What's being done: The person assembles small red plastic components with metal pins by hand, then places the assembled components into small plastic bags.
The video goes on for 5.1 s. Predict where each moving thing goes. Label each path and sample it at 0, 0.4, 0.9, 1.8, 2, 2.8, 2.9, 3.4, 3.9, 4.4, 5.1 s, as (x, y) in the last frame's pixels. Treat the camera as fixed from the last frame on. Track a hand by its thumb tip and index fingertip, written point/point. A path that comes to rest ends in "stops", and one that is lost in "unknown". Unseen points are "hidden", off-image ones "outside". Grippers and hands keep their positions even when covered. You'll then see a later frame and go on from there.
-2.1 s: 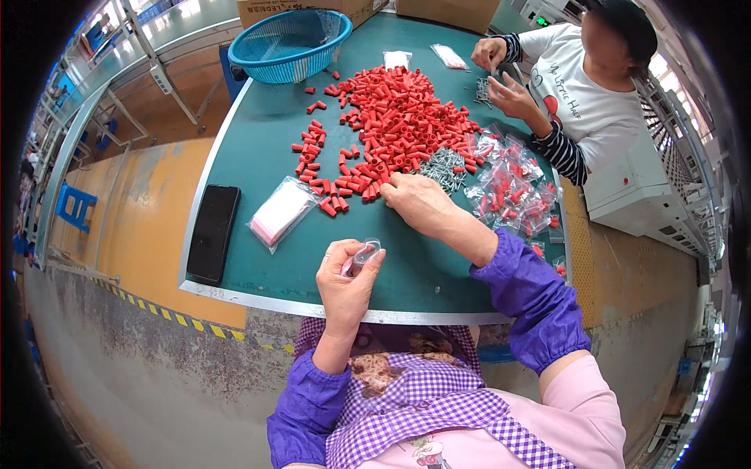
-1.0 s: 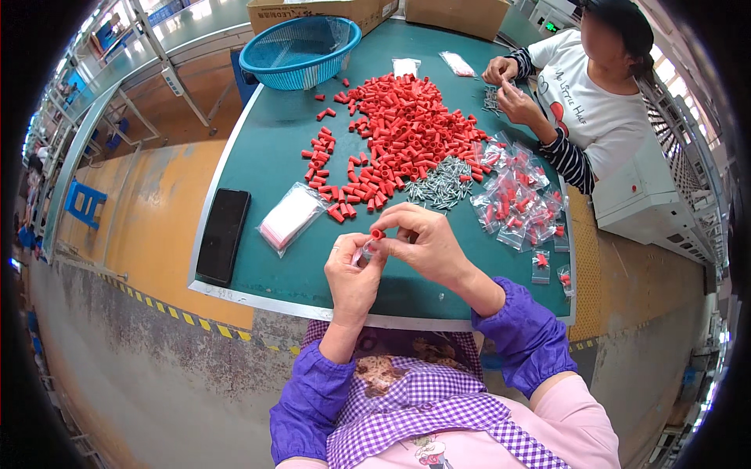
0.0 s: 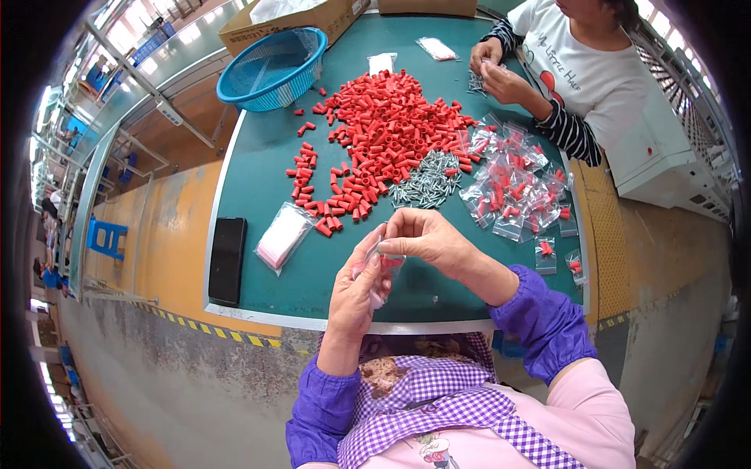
small clear zip bag: (387, 256) (408, 253) (411, 261) hidden hidden hidden hidden hidden hidden hidden hidden
small clear zip bag: hidden hidden hidden (397, 284) (399, 265) (392, 289) (391, 289) (388, 283) (382, 282) (376, 276) (357, 266)
small stack of empty zip bags: (372, 290) (366, 286) (380, 284) (395, 290) (395, 292) (377, 307) (375, 308) (372, 302) (365, 292) (362, 290) (345, 280)
red plastic caps: (388, 261) (410, 261) (414, 267) hidden hidden hidden hidden hidden hidden hidden hidden
small metal screws: hidden hidden hidden (391, 226) (391, 226) (391, 226) (390, 226) (387, 240) (383, 257) (373, 279) (352, 271)
left hand: (377, 257)/(379, 231) (386, 259)/(381, 252) (401, 259)/(399, 258) (370, 259)/(377, 240) (366, 260)/(377, 243) (376, 273)/(382, 269) (376, 273)/(381, 269) (387, 274)/(385, 275) (392, 275)/(382, 273) (390, 275)/(383, 264) (366, 264)/(357, 255)
right hand: (384, 243)/(384, 245) (405, 241)/(401, 241) (419, 248)/(414, 248) (394, 271)/(395, 268) (409, 252)/(406, 250) (413, 234)/(408, 225) (405, 233)/(401, 224) (397, 225)/(399, 223) (398, 259)/(398, 249) (378, 236)/(375, 224) (377, 222)/(366, 212)

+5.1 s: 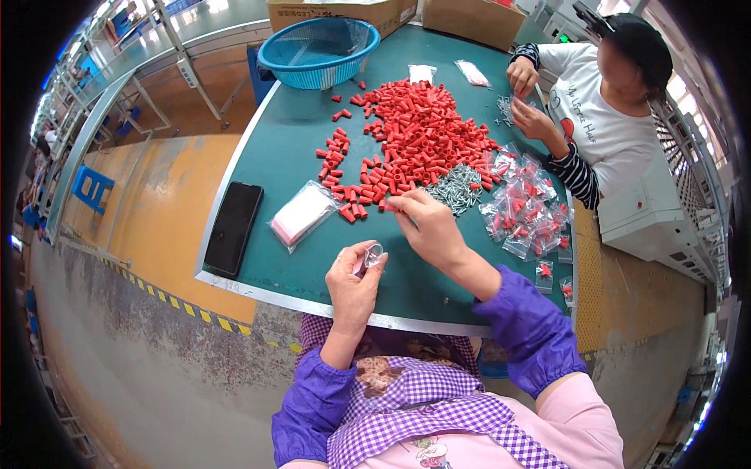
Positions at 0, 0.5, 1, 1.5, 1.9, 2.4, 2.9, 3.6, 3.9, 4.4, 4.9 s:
small clear zip bag: (372, 257) (376, 259) (385, 263) (402, 258) (405, 259) (450, 244) hidden hidden hidden hidden hidden
small stack of empty zip bags: (358, 269) (363, 268) (370, 274) (376, 289) (369, 284) (387, 287) (392, 289) (390, 299) (386, 297) (385, 299) (376, 277)
red plastic caps: (388, 205) (379, 253) (389, 262) (405, 263) (407, 264) (455, 252) hidden hidden hidden hidden hidden
left hand: (383, 255)/(373, 246) (386, 256)/(376, 244) (398, 262)/(392, 244) (386, 253)/(390, 248) (391, 260)/(391, 257) (388, 252)/(394, 244) (382, 252)/(392, 238) (397, 263)/(399, 259) (395, 265)/(397, 266) (404, 268)/(399, 267) (406, 265)/(399, 261)
right hand: (401, 217)/(393, 205) (395, 260)/(386, 250) (400, 266)/(401, 258) (414, 248)/(409, 244) (412, 251)/(409, 249) (465, 237)/(467, 234) (399, 270)/(401, 262) (412, 267)/(408, 270) (447, 231)/(445, 227) (450, 213)/(449, 212) (438, 214)/(439, 215)

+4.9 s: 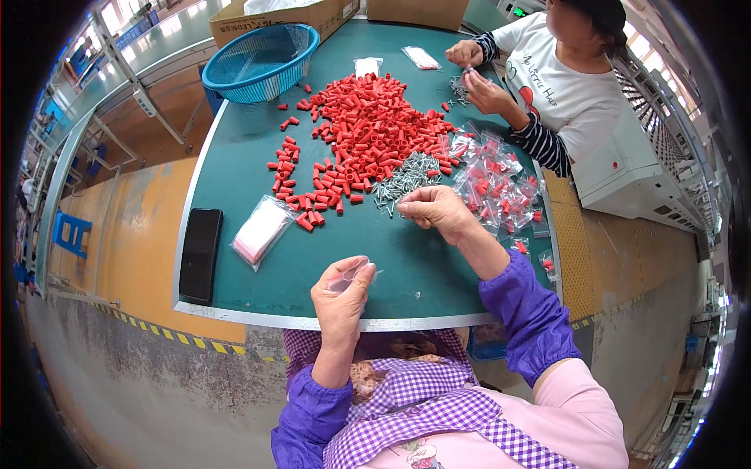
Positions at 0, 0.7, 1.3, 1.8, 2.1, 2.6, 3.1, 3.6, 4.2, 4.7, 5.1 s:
small clear zip bag: (365, 274) (352, 269) (336, 271) (331, 266) (331, 269) (341, 264) (355, 260) (363, 268) (378, 268) hidden hidden
small stack of empty zip bags: (343, 283) (341, 278) (323, 283) (322, 276) (324, 276) (320, 283) (327, 290) (332, 287) (337, 288) (358, 290) (360, 292)
red plastic caps: hidden hidden (341, 207) (336, 244) (332, 265) (349, 267) (357, 265) (367, 273) (379, 272) hidden hidden
small metal screws: (401, 211) (358, 257) hidden hidden hidden hidden hidden hidden hidden hidden hidden
left hand: (371, 266)/(364, 263) (371, 261)/(364, 254) (350, 264)/(340, 260) (347, 257)/(336, 253) (349, 259)/(339, 252) (343, 261)/(346, 248) (343, 265)/(340, 264) (354, 266)/(350, 264) (368, 271)/(362, 264) (341, 259)/(350, 242) (335, 259)/(345, 238)
right hand: (400, 208)/(402, 209) (368, 259)/(366, 252) (355, 208)/(344, 200) (343, 249)/(337, 239) (344, 266)/(340, 254) (353, 255)/(351, 251) (363, 250)/(360, 250) (365, 259)/(364, 258) (385, 258)/(383, 254) (475, 200)/(478, 195) (360, 274)/(364, 271)

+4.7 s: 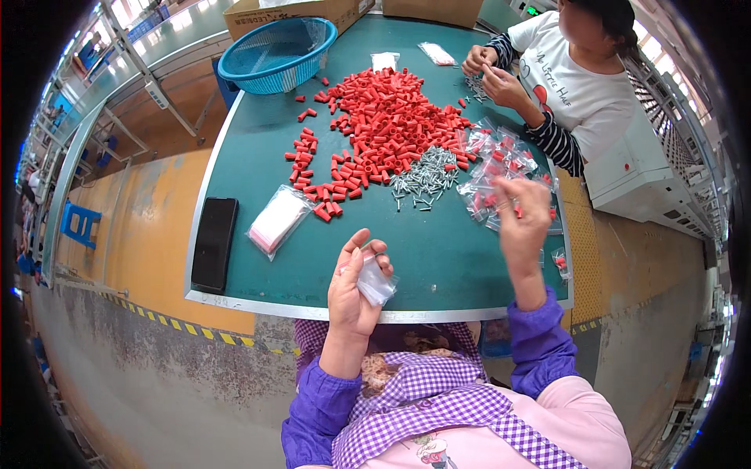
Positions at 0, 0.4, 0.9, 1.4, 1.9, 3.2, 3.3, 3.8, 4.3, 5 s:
small clear zip bag: hidden (375, 273) (383, 282) (388, 278) (389, 279) (374, 272) (368, 273) (344, 272) (338, 263) (342, 265)
small stack of empty zip bags: (373, 281) (375, 283) (366, 298) (366, 290) (367, 289) (359, 282) (356, 282) (331, 283) (330, 273) (335, 272)
red plastic caps: hidden hidden hidden hidden hidden hidden hidden (325, 212) (352, 229) (342, 263)
small metal screws: hidden hidden hidden hidden hidden (378, 265) (370, 267) (340, 275) (335, 267) hidden
left hand: (358, 250)/(367, 233) (351, 249)/(361, 229) (359, 260)/(367, 250) (375, 261)/(376, 262) (382, 261)/(377, 260) (390, 266)/(383, 265) (387, 265)/(378, 263) (360, 262)/(351, 261) (350, 256)/(338, 256) (359, 256)/(350, 249)
right hand: (491, 194)/(494, 189) (376, 266)/(380, 263) (385, 262)/(383, 265) (425, 212)/(437, 201) (431, 206)/(432, 202) (391, 267)/(380, 260) (384, 268)/(375, 261) (336, 219)/(331, 206) (352, 230)/(348, 226) (346, 265)/(353, 255)

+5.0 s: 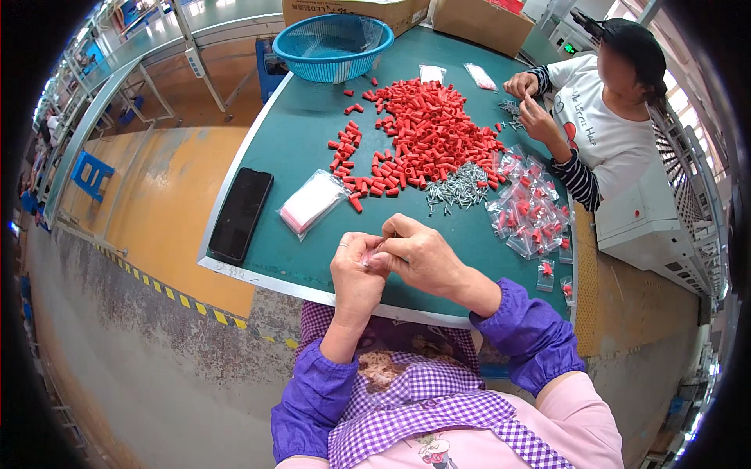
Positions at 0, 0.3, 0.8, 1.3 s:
small clear zip bag: (372, 257) (393, 258) (401, 263) (414, 264)
small stack of empty zip bags: (363, 263) (371, 266) (382, 270) (373, 276)
red plastic caps: (372, 254) (382, 257) (398, 261) (414, 265)
left hand: (388, 251)/(382, 243) (404, 253)/(403, 228) (411, 262)/(402, 235) (398, 262)/(397, 259)
right hand: (377, 257)/(385, 248) (403, 237)/(400, 239) (413, 251)/(407, 251) (422, 250)/(418, 251)

